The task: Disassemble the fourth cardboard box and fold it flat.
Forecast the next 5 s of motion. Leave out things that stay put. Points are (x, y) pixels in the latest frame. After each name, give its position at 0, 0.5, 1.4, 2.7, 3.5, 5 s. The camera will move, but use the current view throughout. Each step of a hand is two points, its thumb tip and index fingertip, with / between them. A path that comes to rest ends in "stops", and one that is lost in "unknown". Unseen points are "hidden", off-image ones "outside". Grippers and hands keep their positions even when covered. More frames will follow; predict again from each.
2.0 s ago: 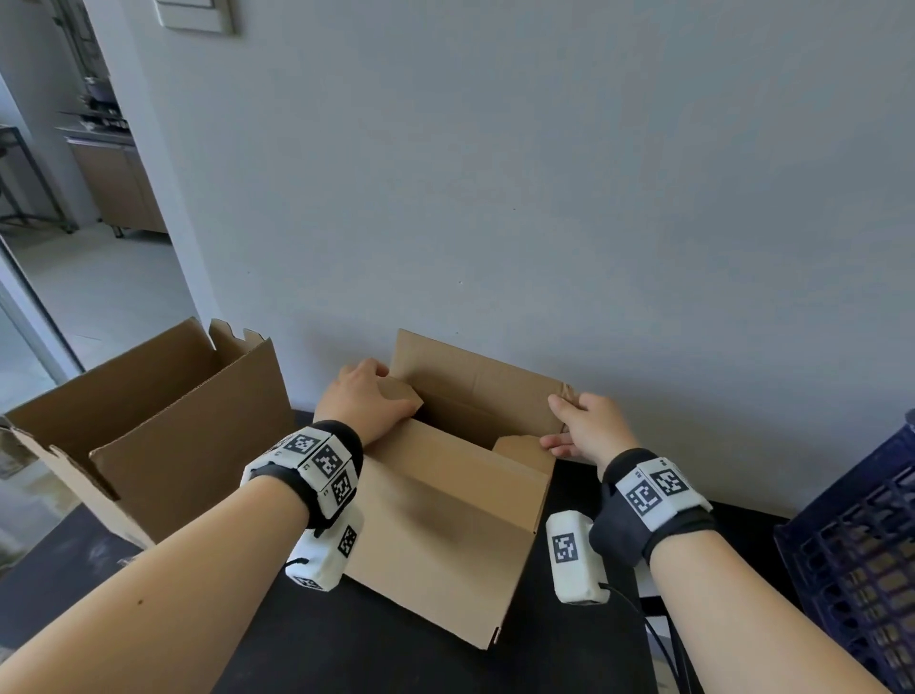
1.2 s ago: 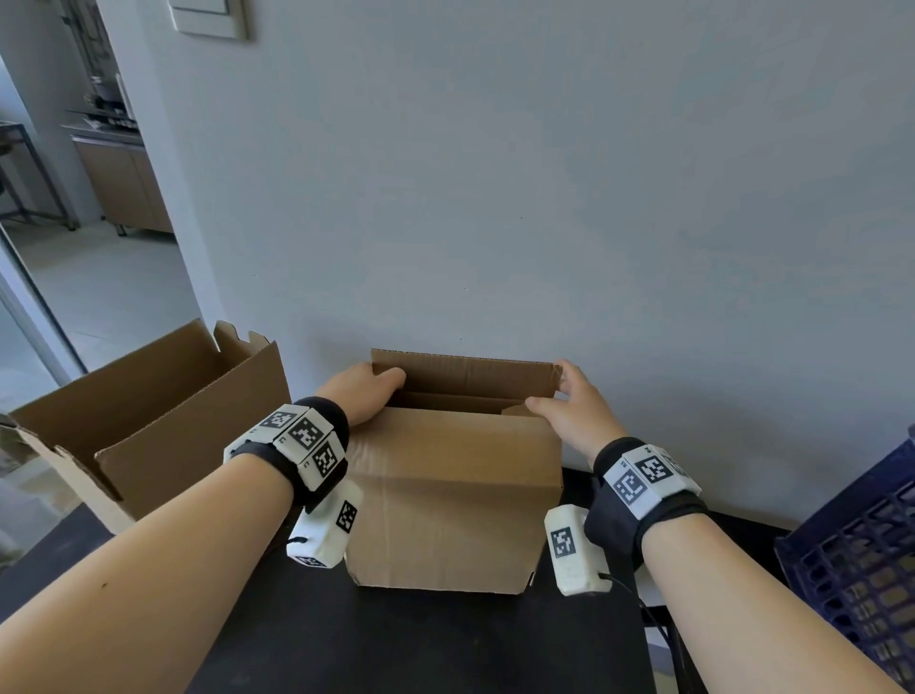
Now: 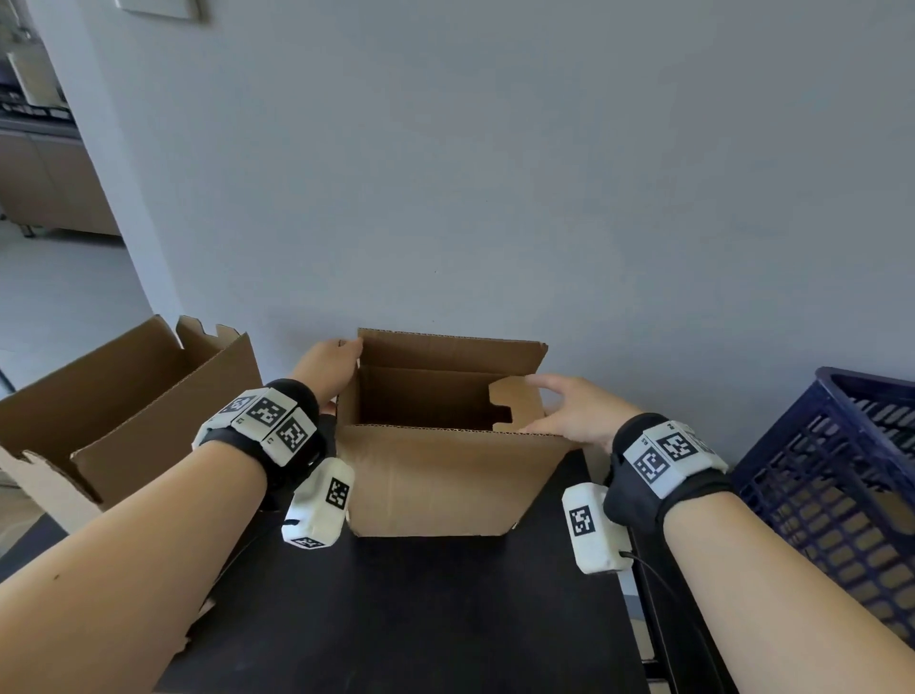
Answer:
brown cardboard box with printed stamp: (443, 436) (437, 426) (480, 421) (493, 550) (496, 535) (886, 366)
left hand: (359, 336)/(364, 366) (350, 326)/(365, 348) (395, 333)/(414, 343) (418, 525)/(378, 491) (397, 509)/(390, 528) (602, 299)/(630, 360)
right hand: (516, 432)/(521, 380) (489, 452)/(477, 417) (610, 440)/(586, 388) (498, 601)/(510, 515) (565, 530)/(590, 504) outside

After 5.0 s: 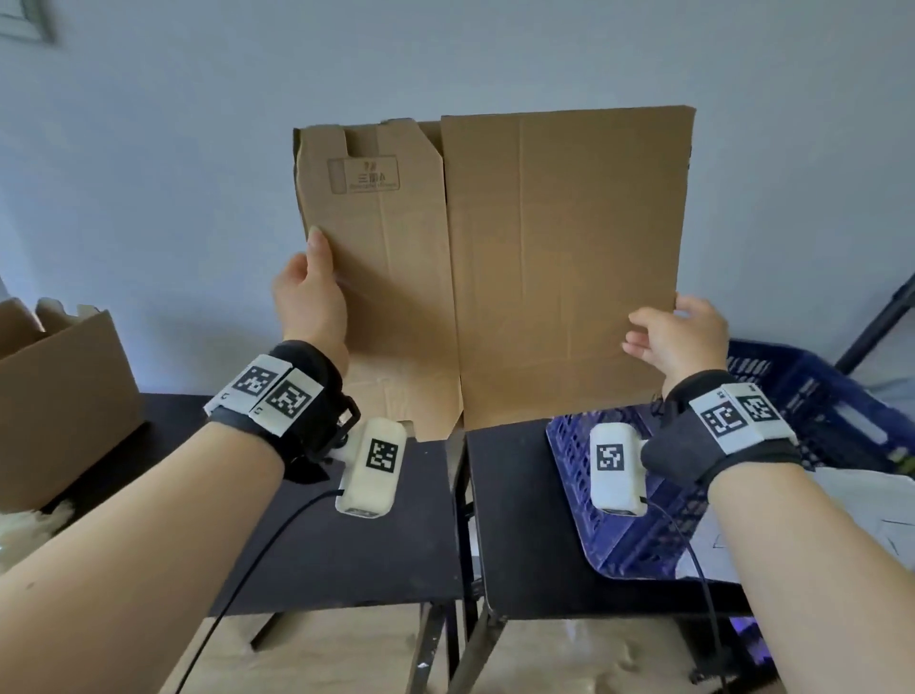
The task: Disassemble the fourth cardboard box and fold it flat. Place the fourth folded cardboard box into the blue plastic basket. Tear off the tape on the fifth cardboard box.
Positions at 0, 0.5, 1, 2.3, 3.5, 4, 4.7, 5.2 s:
brown cardboard box with printed stamp: (493, 269) (887, 282) (825, 378) (692, 484) (701, 480) (801, 423) (801, 423) hidden
left hand: (313, 230)/(336, 269) (681, 200)/(652, 232) (694, 319)/(641, 304) (659, 463)/(636, 426) (668, 451)/(643, 419) (703, 336)/(687, 323) (570, 321)/(557, 300) (227, 411)/(223, 374)
right hand: (634, 314)/(661, 295) (875, 327)/(895, 310) (829, 372)/(836, 370) (710, 487)/(675, 435) (693, 449)/(680, 429) (730, 361)/(710, 351) (609, 336)/(580, 322) (288, 416)/(262, 412)

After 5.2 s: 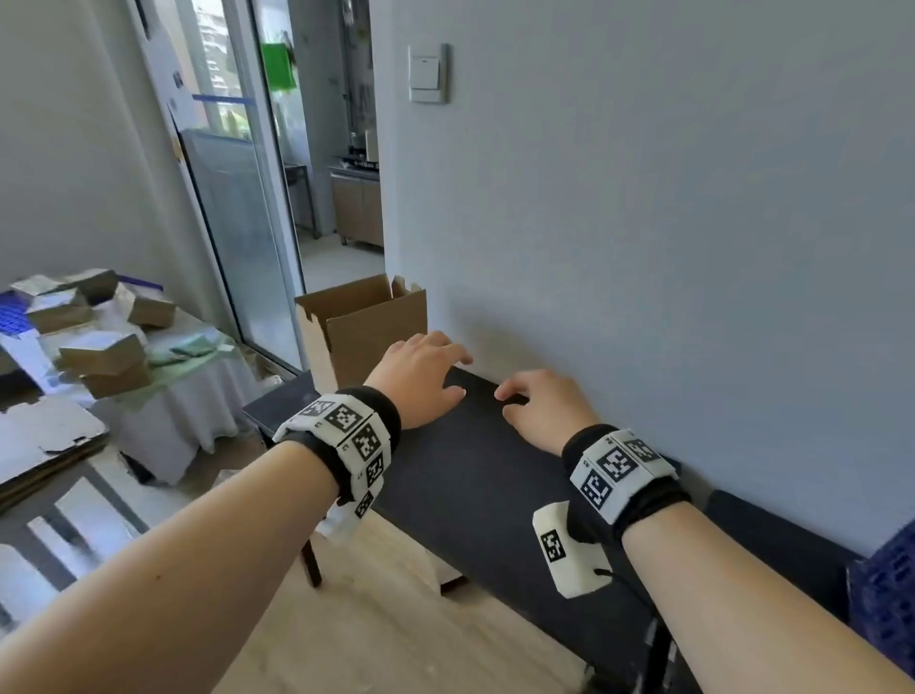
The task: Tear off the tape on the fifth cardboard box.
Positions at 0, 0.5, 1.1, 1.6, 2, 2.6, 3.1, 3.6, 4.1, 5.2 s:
plain brown cardboard box with notched flaps: (362, 326) (362, 326) (364, 335) (348, 325) (353, 306) (467, 356) (480, 383) (478, 387) stops
left hand: (466, 385)/(473, 355) (382, 338)/(389, 319) (337, 330)/(336, 321) (335, 293)/(326, 302) (316, 220)/(319, 229) (431, 269)/(430, 279) (481, 317)/(489, 301) (499, 335)/(510, 323) stops
right hand: (509, 406)/(492, 396) (420, 354)/(411, 352) (376, 314)/(376, 294) (365, 308)/(373, 282) (380, 279)/(390, 274) (505, 300)/(521, 290) (524, 344)/(514, 342) (500, 345)/(504, 341) stops

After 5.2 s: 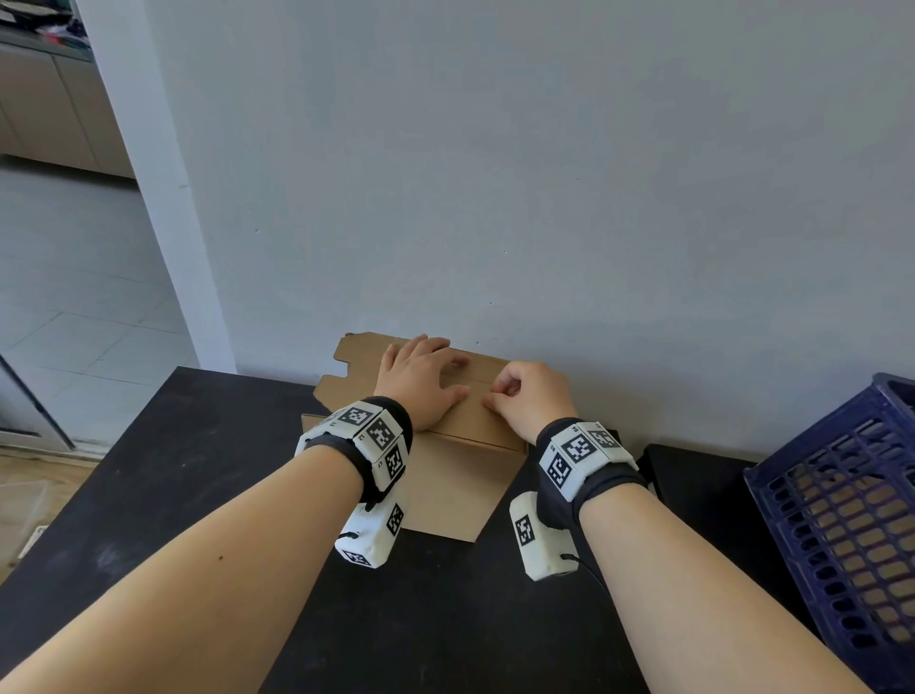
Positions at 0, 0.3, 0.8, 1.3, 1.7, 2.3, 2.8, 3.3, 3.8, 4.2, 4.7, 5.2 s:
right hand: (481, 393)/(490, 392) (490, 396)/(489, 394) (490, 390)/(491, 393) (484, 396)/(490, 395) (481, 396)/(490, 397) (465, 401)/(485, 395) (488, 382)/(497, 393) (475, 384)/(488, 392) (478, 390)/(492, 396) (478, 386)/(488, 391) (527, 375)/(532, 402) (472, 383)/(512, 401)

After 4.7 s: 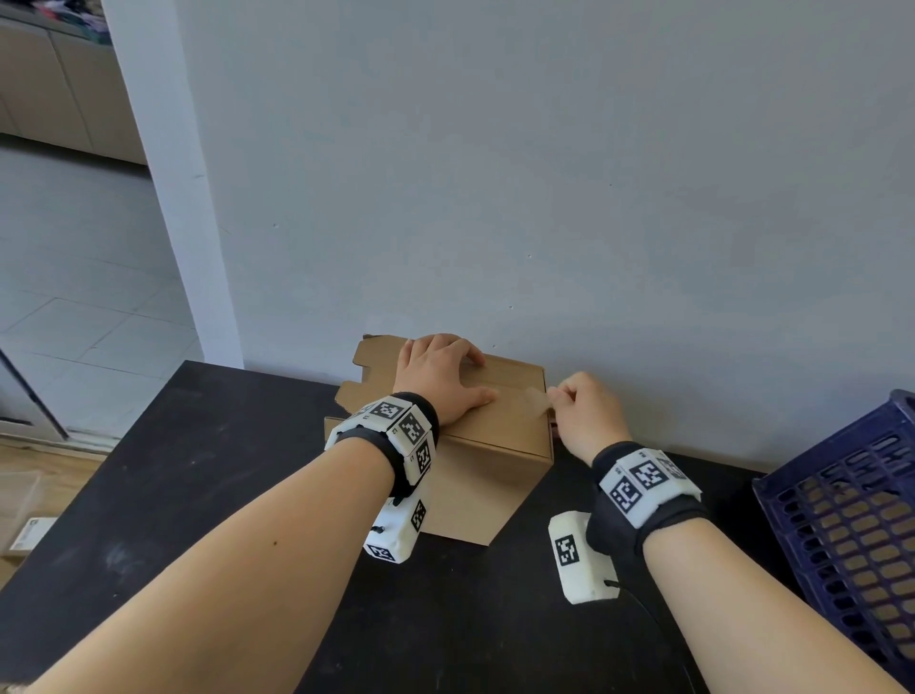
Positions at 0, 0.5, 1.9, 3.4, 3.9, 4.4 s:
plain brown cardboard box with notched flaps: (457, 446) (459, 448) (462, 451) (509, 452) (500, 445) (456, 430)
strip of brown packing tape: (535, 401) (520, 401) (566, 415) (568, 355) (551, 355) (532, 333)
left hand: (496, 386)/(484, 358) (498, 385)/(484, 359) (494, 389)/(481, 363) (550, 367)/(568, 342) (517, 354)/(540, 333) (452, 320)/(478, 293)
right hand: (553, 384)/(557, 412) (499, 391)/(539, 410) (578, 402)/(572, 406) (590, 348)/(582, 357) (574, 352)/(569, 362) (554, 318)/(541, 325)

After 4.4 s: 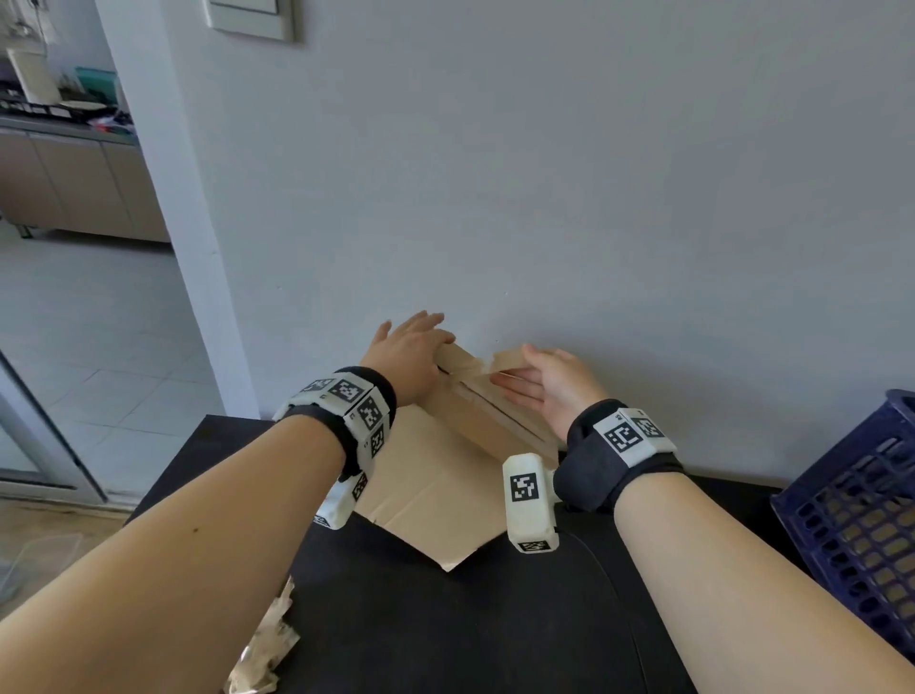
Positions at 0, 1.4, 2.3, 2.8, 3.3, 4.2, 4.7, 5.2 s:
plain brown cardboard box with notched flaps: (440, 458) (425, 474) (450, 470) (455, 467) (483, 476) (492, 475) (496, 474) (506, 476)
strip of brown packing tape: (503, 362) (443, 408) (503, 411) (525, 419) (539, 420) (583, 441) (588, 439) (582, 469)
left hand: (429, 356)/(453, 331) (455, 450)/(438, 371) (454, 447)/(440, 373) (453, 450)/(444, 370) (528, 461)/(511, 387) (538, 459)/(512, 386) (531, 463)/(515, 388) (599, 482)/(578, 402)
right hand: (521, 347)/(511, 355) (428, 399)/(448, 400) (527, 398)/(545, 398) (581, 418)/(573, 403) (536, 371)/(539, 404) (606, 439)/(613, 442) (620, 424)/(636, 436) (567, 433)/(575, 437)

